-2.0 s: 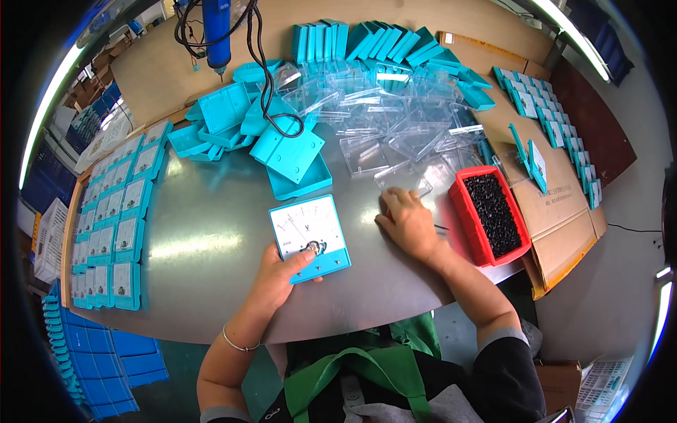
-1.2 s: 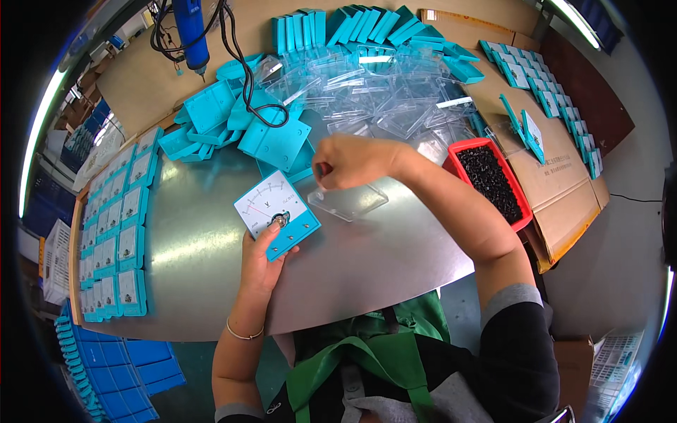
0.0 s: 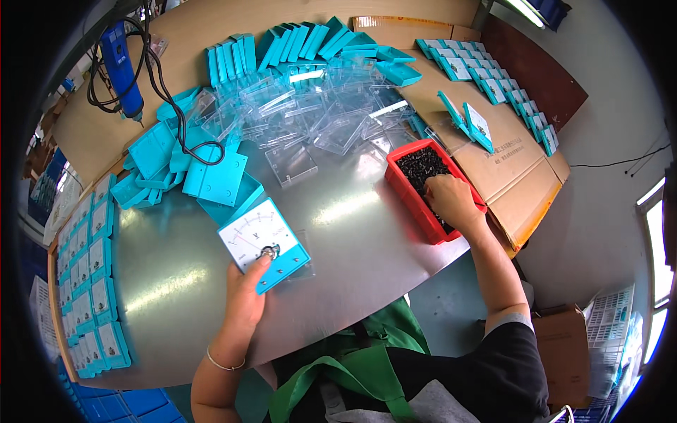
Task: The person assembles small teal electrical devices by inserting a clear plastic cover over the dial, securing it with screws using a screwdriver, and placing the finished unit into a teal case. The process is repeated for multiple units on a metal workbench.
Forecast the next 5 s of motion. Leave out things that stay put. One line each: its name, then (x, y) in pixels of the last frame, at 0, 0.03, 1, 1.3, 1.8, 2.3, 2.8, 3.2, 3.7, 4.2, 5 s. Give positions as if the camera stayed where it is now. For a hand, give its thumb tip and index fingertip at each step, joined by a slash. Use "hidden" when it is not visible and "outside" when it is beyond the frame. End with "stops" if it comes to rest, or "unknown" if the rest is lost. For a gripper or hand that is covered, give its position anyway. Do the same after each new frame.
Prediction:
teal voltmeter panel with white dial: (263, 244) (266, 246) (233, 256) (235, 258) (236, 259) (236, 260) (236, 260) (234, 260) (241, 254) (260, 251) (260, 251)
red-handled screwdriver: hidden hidden (316, 272) (316, 272) (318, 270) (319, 273) (311, 267) (304, 267) (314, 235) (318, 254) (316, 261)
left hand: (263, 261)/(259, 239) (267, 261)/(262, 240) (233, 266)/(234, 249) (236, 267)/(236, 251) (237, 268)/(238, 251) (238, 268)/(238, 252) (239, 269)/(241, 253) (233, 267)/(234, 252) (230, 262)/(241, 247) (254, 258)/(262, 245) (260, 260)/(264, 243)
right hand: (432, 195)/(432, 193) (431, 196)/(431, 194) (312, 280)/(307, 275) (310, 279)/(305, 276) (311, 283)/(306, 279) (312, 282)/(309, 280) (312, 279)/(308, 277) (311, 279)/(307, 272) (291, 255)/(286, 242) (305, 239)/(299, 231) (294, 254)/(293, 250)

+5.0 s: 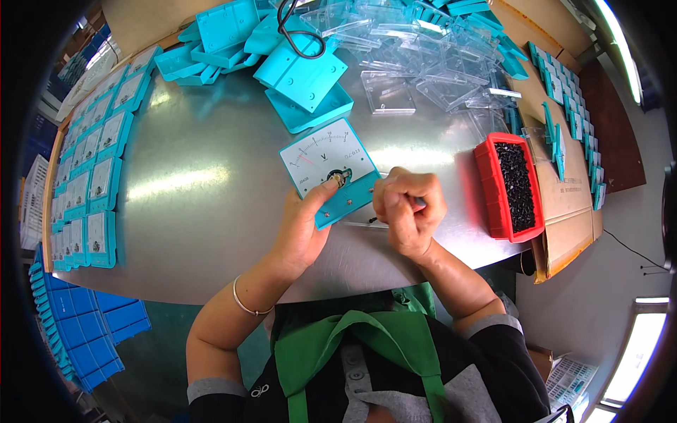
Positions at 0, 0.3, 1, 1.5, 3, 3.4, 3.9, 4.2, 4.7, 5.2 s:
teal voltmeter panel with white dial: (330, 172) (311, 171) (334, 212) (333, 222) (334, 218) (330, 217) (349, 227) (358, 233) stops
clear plastic cover: (368, 211) (368, 211) (336, 197) (335, 211) (332, 206) (327, 206) (349, 211) (359, 218) stops
red-handled screwdriver: (407, 208) (434, 182) (391, 207) (397, 226) (386, 207) (379, 205) (386, 275) hidden hidden hidden
small black screw: (371, 221) (380, 220) (336, 220) (336, 239) (335, 232) (338, 232) (347, 247) (354, 253) stops
left hand: (329, 182)/(336, 165) (315, 186)/(318, 168) (283, 201)/(329, 198) (330, 243)/(331, 214) (330, 225)/(331, 201) (331, 228)/(332, 203) (333, 247)/(344, 205) (340, 248)/(352, 212) (343, 253)/(350, 220) (342, 252)/(351, 220)
right hand: (382, 191)/(388, 187) (400, 189)/(401, 161) (363, 237)/(353, 190) (371, 237)/(364, 188) (375, 179)/(361, 172) (359, 188)/(348, 177) (362, 238)/(350, 232) (359, 255)/(353, 241) (356, 271)/(355, 249) (361, 262)/(357, 248)

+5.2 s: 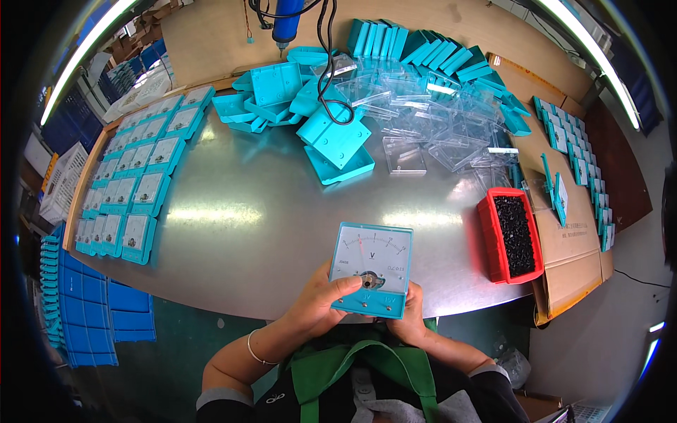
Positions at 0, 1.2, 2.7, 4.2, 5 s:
teal voltmeter panel with white dial: (371, 270) (326, 237) (342, 261) (198, 151) (198, 150)
clear plastic cover: (372, 259) (307, 226) (333, 259) (196, 148) (198, 146)
red-handled screwdriver: hidden (432, 195) hidden (418, 237) (405, 233)
teal plastic case: (342, 167) (417, 229) (358, 256) (207, 158) (206, 159)
teal voltmeter panel with white dial: (560, 198) (560, 198) (560, 198) (560, 198) (509, 168)
left hand: (356, 278)/(366, 257) (318, 242)/(321, 191) (354, 300)/(342, 222) (190, 183)/(191, 153) (325, 260)/(335, 239)
right hand: (372, 294)/(369, 283) (418, 206)/(424, 203) (355, 310)/(365, 231) (405, 241)/(400, 223) (523, 205)/(525, 199)

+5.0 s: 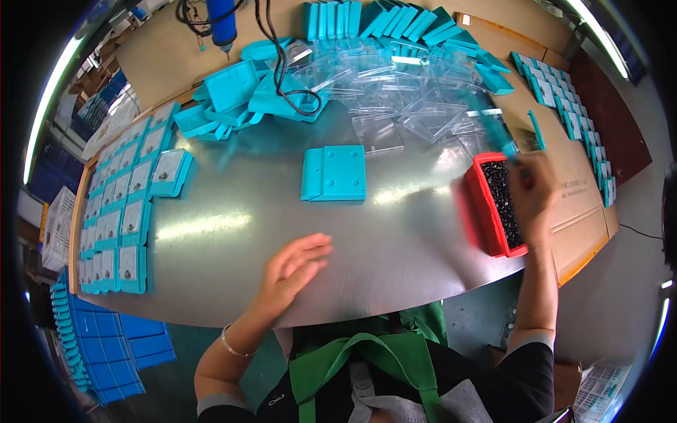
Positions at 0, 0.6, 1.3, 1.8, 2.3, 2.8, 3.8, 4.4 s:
red-handled screwdriver: (383, 221) (362, 222) (380, 226) (410, 194) (490, 192) (458, 207) (384, 239) (377, 232)
teal voltmeter panel with white dial: (495, 132) (320, 245) (348, 257) (303, 211) (335, 207) (329, 205) (325, 198) (304, 196)
clear plastic cover: (378, 133) (378, 133) (378, 133) (379, 188) (359, 229) stops
left hand: (306, 259)/(315, 236) (324, 257)/(332, 239) (348, 268)/(350, 246) (305, 220)/(310, 204) (336, 219)/(338, 208) (329, 218)/(331, 201) (329, 203)/(333, 192) (309, 200)/(318, 187)
right hand: (516, 171)/(517, 164) (369, 207)/(368, 197) (391, 188)/(375, 183) (410, 210)/(405, 200) (483, 195)/(485, 191) (508, 209)/(509, 206) (377, 247)/(374, 242) (368, 245)/(364, 240)

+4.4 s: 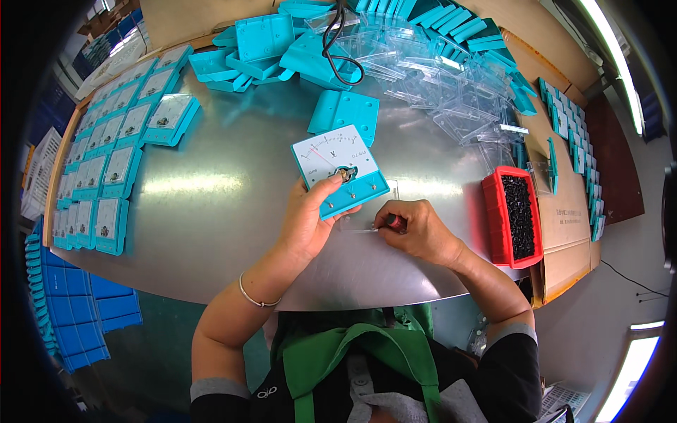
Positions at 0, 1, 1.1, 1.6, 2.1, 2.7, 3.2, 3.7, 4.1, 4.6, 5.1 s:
red-handled screwdriver: (395, 222) (388, 223) (390, 227) (428, 190) (428, 210) (420, 216) (422, 217) (424, 218) (403, 223) (429, 237) (399, 256)
teal voltmeter panel with white dial: (340, 171) (334, 173) (335, 174) (335, 169) (350, 182) (352, 183) (345, 203) (344, 211) (347, 222) (358, 224) (352, 219)
clear plastic cover: (370, 211) (370, 211) (370, 211) (370, 211) (370, 211) (370, 211) (390, 209) (370, 195) (350, 209) (358, 213) (352, 207)
small black screw: hidden hidden (378, 233) (385, 228) (392, 229) (386, 227) (376, 224) (367, 221) (349, 229) (354, 242) (349, 236)
left hand: (336, 176)/(343, 164) (332, 176)/(339, 166) (331, 175)/(339, 167) (330, 174)/(337, 162) (350, 189)/(352, 174) (357, 191)/(358, 176) (342, 220)/(343, 195) (319, 211)/(338, 203) (301, 204)/(340, 205) (349, 245)/(355, 219) (342, 237)/(350, 212)
right hand: (384, 233)/(380, 228) (380, 231)/(382, 224) (383, 234)/(384, 227) (399, 198)/(400, 181) (417, 191)/(409, 186) (400, 212)/(395, 213) (405, 226)/(397, 193) (391, 247)/(388, 191) (377, 249)/(365, 204) (402, 228)/(392, 215) (398, 213)/(366, 243)

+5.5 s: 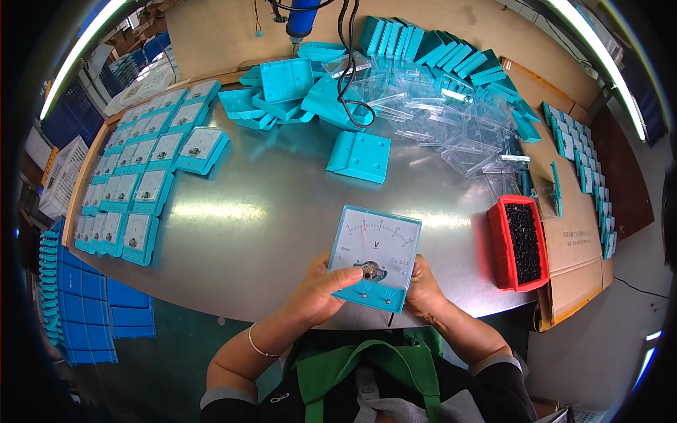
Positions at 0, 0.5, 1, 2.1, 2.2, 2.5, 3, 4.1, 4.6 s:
red-handled screwdriver: (397, 310) (407, 296) (418, 281) (420, 219) (420, 220) (412, 221) (406, 284) (388, 271) (402, 262)
teal plastic case: (359, 157) (359, 157) (359, 157) (395, 210) (393, 210) (390, 207) (367, 243) (353, 236) (353, 244)
teal voltmeter panel with white dial: (373, 258) (391, 273) (365, 251) (362, 253) (364, 253) (341, 252) (340, 255) (345, 250) (353, 258)
clear plastic cover: (376, 247) (393, 260) (368, 240) (348, 243) (348, 244) (325, 246) (326, 247) (341, 260) (353, 267)
small black screw: (368, 274) (383, 287) (362, 266) hidden hidden hidden hidden hidden hidden
left hand: (357, 270)/(369, 250) (373, 284)/(387, 260) (355, 264)/(358, 237) (353, 243)/(359, 204) (355, 245)/(362, 205) (340, 256)/(339, 203) (338, 255)/(336, 204) (373, 274)/(332, 220) (340, 275)/(326, 227)
right hand: (377, 276)/(373, 267) (387, 295)/(385, 280) (392, 280)/(384, 275) (399, 228)/(413, 201) (396, 228)/(413, 197) (388, 242)/(404, 191) (386, 271)/(370, 223) (359, 277)/(379, 236) (372, 282)/(380, 234)

